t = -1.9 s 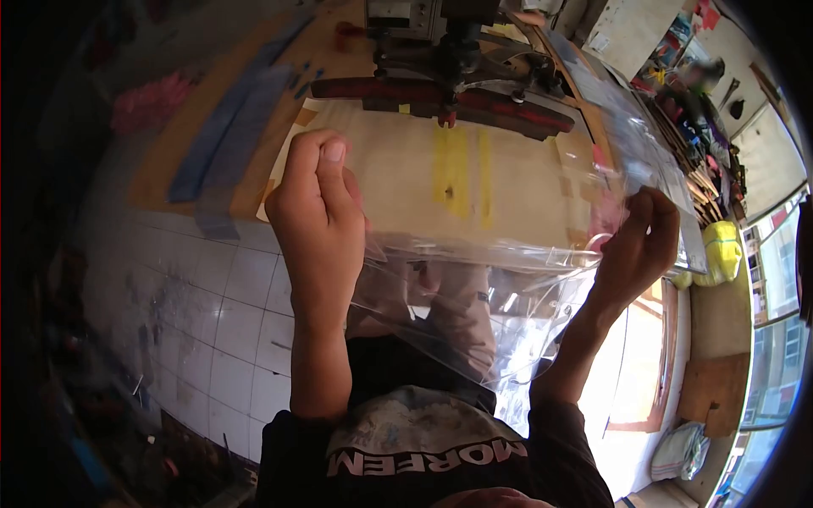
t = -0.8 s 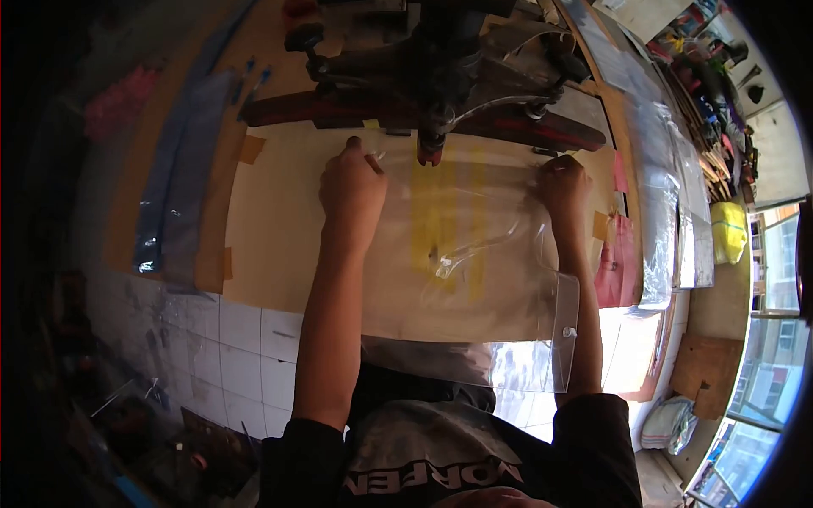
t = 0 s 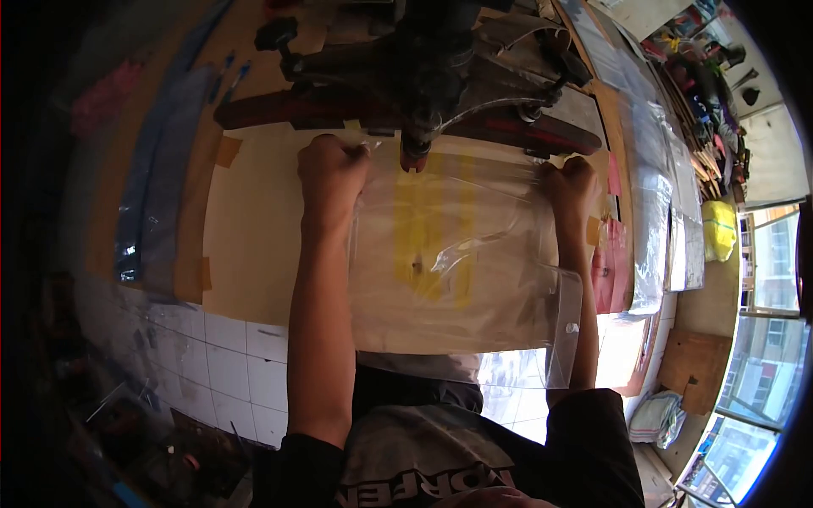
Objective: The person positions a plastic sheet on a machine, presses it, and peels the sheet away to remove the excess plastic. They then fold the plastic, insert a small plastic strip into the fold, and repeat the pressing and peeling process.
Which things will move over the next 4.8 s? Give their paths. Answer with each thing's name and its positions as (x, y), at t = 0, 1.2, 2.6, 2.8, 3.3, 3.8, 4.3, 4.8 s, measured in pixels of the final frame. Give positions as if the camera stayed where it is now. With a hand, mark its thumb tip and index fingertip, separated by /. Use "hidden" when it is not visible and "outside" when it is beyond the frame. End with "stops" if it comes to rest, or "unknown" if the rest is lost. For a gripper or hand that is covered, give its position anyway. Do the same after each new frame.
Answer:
clear plastic sheet: (457, 260) (458, 260) (449, 256) (451, 257) (448, 260) (439, 348) (472, 359) (621, 368)
left hand: (363, 144)/(359, 164) (359, 145)/(352, 157) (357, 131)/(343, 149) (358, 137)/(344, 142) (358, 151)/(342, 170) (304, 251)/(320, 251) (293, 267)/(307, 261) (330, 454)/(278, 295)
right hand: (551, 166)/(562, 173) (549, 162)/(557, 166) (544, 161)/(553, 164) (544, 161)/(552, 164) (552, 169)/(561, 173) (640, 254)/(639, 262) (671, 272)/(661, 278) (754, 364)/(754, 345)

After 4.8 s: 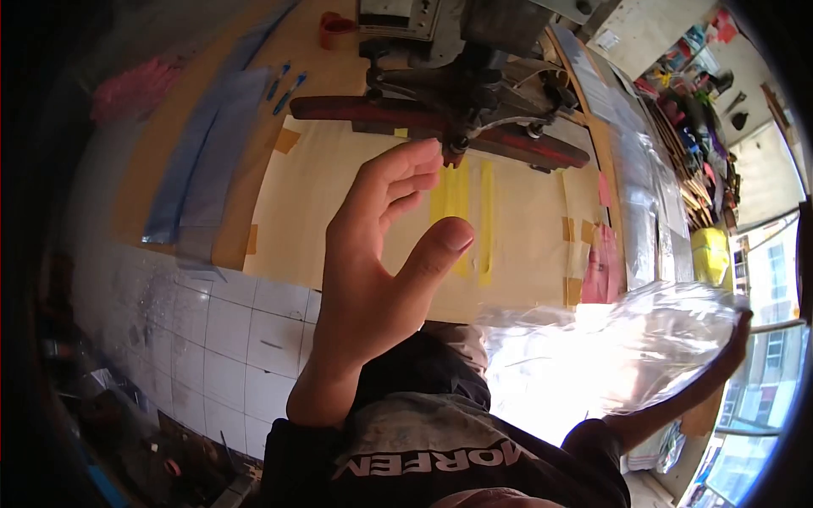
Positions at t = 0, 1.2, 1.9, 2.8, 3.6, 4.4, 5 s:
clear plastic sheet: (622, 349) (570, 322) (527, 316) (553, 332) (569, 338) (539, 359) (526, 361)
left hand: (473, 218)/(432, 154) (515, 169)/(520, 136) (457, 184)/(468, 164) (389, 151)/(403, 141) (371, 172)/(378, 149) (539, 227)/(532, 223) (546, 240)/(535, 231)
right hand: (744, 321)/(741, 310) (685, 289)/(692, 248) (684, 276)/(673, 259) (678, 299)/(673, 259) (656, 293)/(685, 271) (580, 232)/(577, 205) (566, 231)/(570, 220)

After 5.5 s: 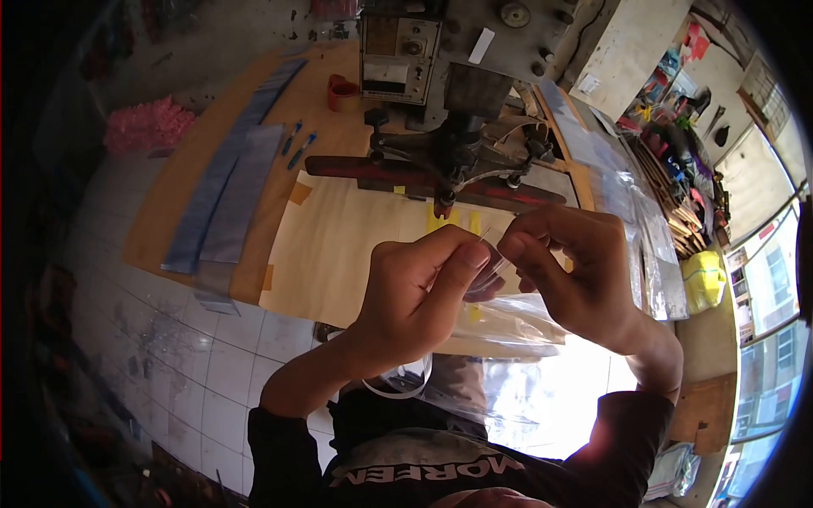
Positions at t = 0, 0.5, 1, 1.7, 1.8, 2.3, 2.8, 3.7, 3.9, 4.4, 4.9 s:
clear plastic sheet: (489, 340) (485, 343) (486, 345) (490, 346) (490, 348) (475, 300) (473, 304) (469, 327) (478, 326) (489, 328) (493, 326)
left hand: (481, 247)/(485, 265) (480, 256)/(482, 265) (481, 258)/(477, 269) (479, 256)/(478, 266) (477, 253)/(481, 261) (306, 181)/(334, 200) (258, 167)/(285, 183) (221, 224)/(255, 227) (225, 236)/(259, 234) (240, 235)/(267, 231) (247, 232)/(272, 231)
right hand: (509, 244)/(508, 243) (502, 237)/(507, 246) (507, 239)/(510, 251) (499, 243)/(505, 248) (504, 244)/(505, 247) (615, 262)/(607, 224) (580, 282)/(577, 250) (589, 273)/(588, 259) (595, 266)/(601, 233) (587, 268)/(573, 250) (584, 269)/(574, 255)

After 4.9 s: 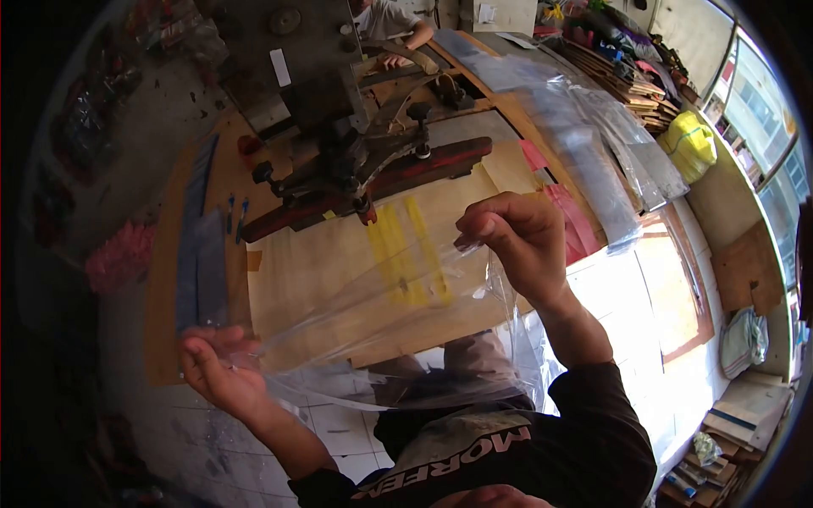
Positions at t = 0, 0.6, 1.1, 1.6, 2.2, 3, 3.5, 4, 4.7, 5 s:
clear plastic sheet: (394, 333) (396, 342) (394, 345) (407, 345) (380, 343) (372, 364) (404, 392) (407, 392) (414, 317) (450, 297)
left hand: (179, 341)/(203, 327) (181, 344)/(205, 330) (183, 350)/(206, 334) (202, 361)/(220, 348) (216, 341)/(240, 334) (216, 329)/(243, 323) (216, 346)/(247, 343) (220, 340)/(247, 332) (257, 256)/(270, 265) (327, 240)/(334, 255)
right hand: (475, 225)/(460, 214) (487, 266)/(470, 224) (481, 266)/(472, 236) (491, 269)/(487, 241) (511, 223)/(504, 226) (541, 233)/(528, 227) (572, 262)/(556, 249) (560, 230)/(546, 238) (512, 161)/(505, 166) (478, 183)/(477, 189)

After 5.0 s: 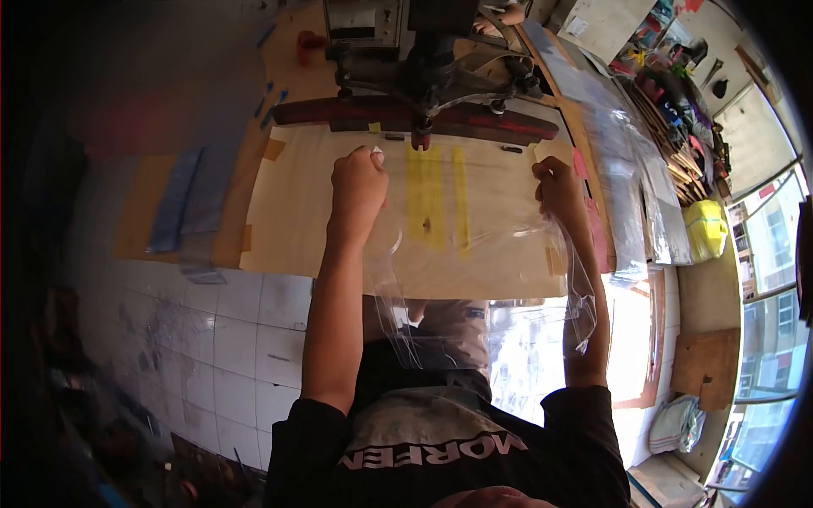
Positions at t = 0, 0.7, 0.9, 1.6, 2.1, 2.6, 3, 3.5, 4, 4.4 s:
clear plastic sheet: (476, 254) (464, 249) (464, 250) (469, 252) (469, 247) (466, 237) stops
left hand: (379, 149)/(379, 167) (385, 144)/(380, 152) (385, 143)/(380, 146) (386, 151)/(387, 149) (388, 160)/(388, 144) (383, 152)/(384, 144) (380, 153)/(385, 150) stops
right hand: (540, 162)/(535, 167) (515, 161)/(519, 160) (514, 159)/(523, 159) (522, 169)/(514, 163) (522, 168)/(514, 157) (523, 161)/(513, 153) (526, 161)/(516, 155) (526, 156)/(514, 152) (526, 158)/(517, 154) (527, 159)/(534, 161)

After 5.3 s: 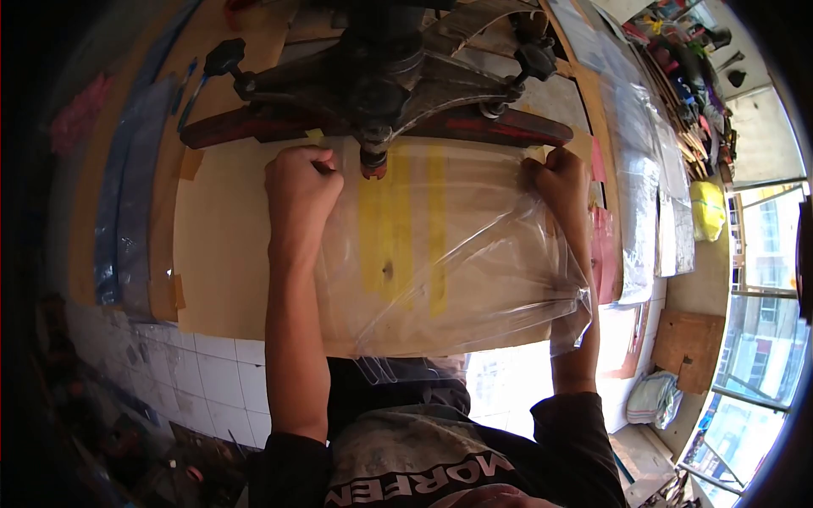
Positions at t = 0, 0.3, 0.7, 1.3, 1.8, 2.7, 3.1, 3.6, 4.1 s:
left hand: (326, 166)/(329, 155) (324, 167)/(326, 156) (321, 169)/(325, 153) (326, 166)/(329, 155) (211, 262)/(217, 248) (208, 278)/(215, 265) (207, 277)/(214, 265) (209, 277)/(216, 265) (245, 262)/(234, 216)
right hand: (531, 161)/(548, 171) (530, 159)/(548, 173) (529, 159)/(547, 175) (531, 160)/(548, 176) (598, 264)/(595, 268) (587, 297)/(593, 298) (586, 297)/(593, 298) (592, 297)/(595, 299) (589, 229)/(574, 218)

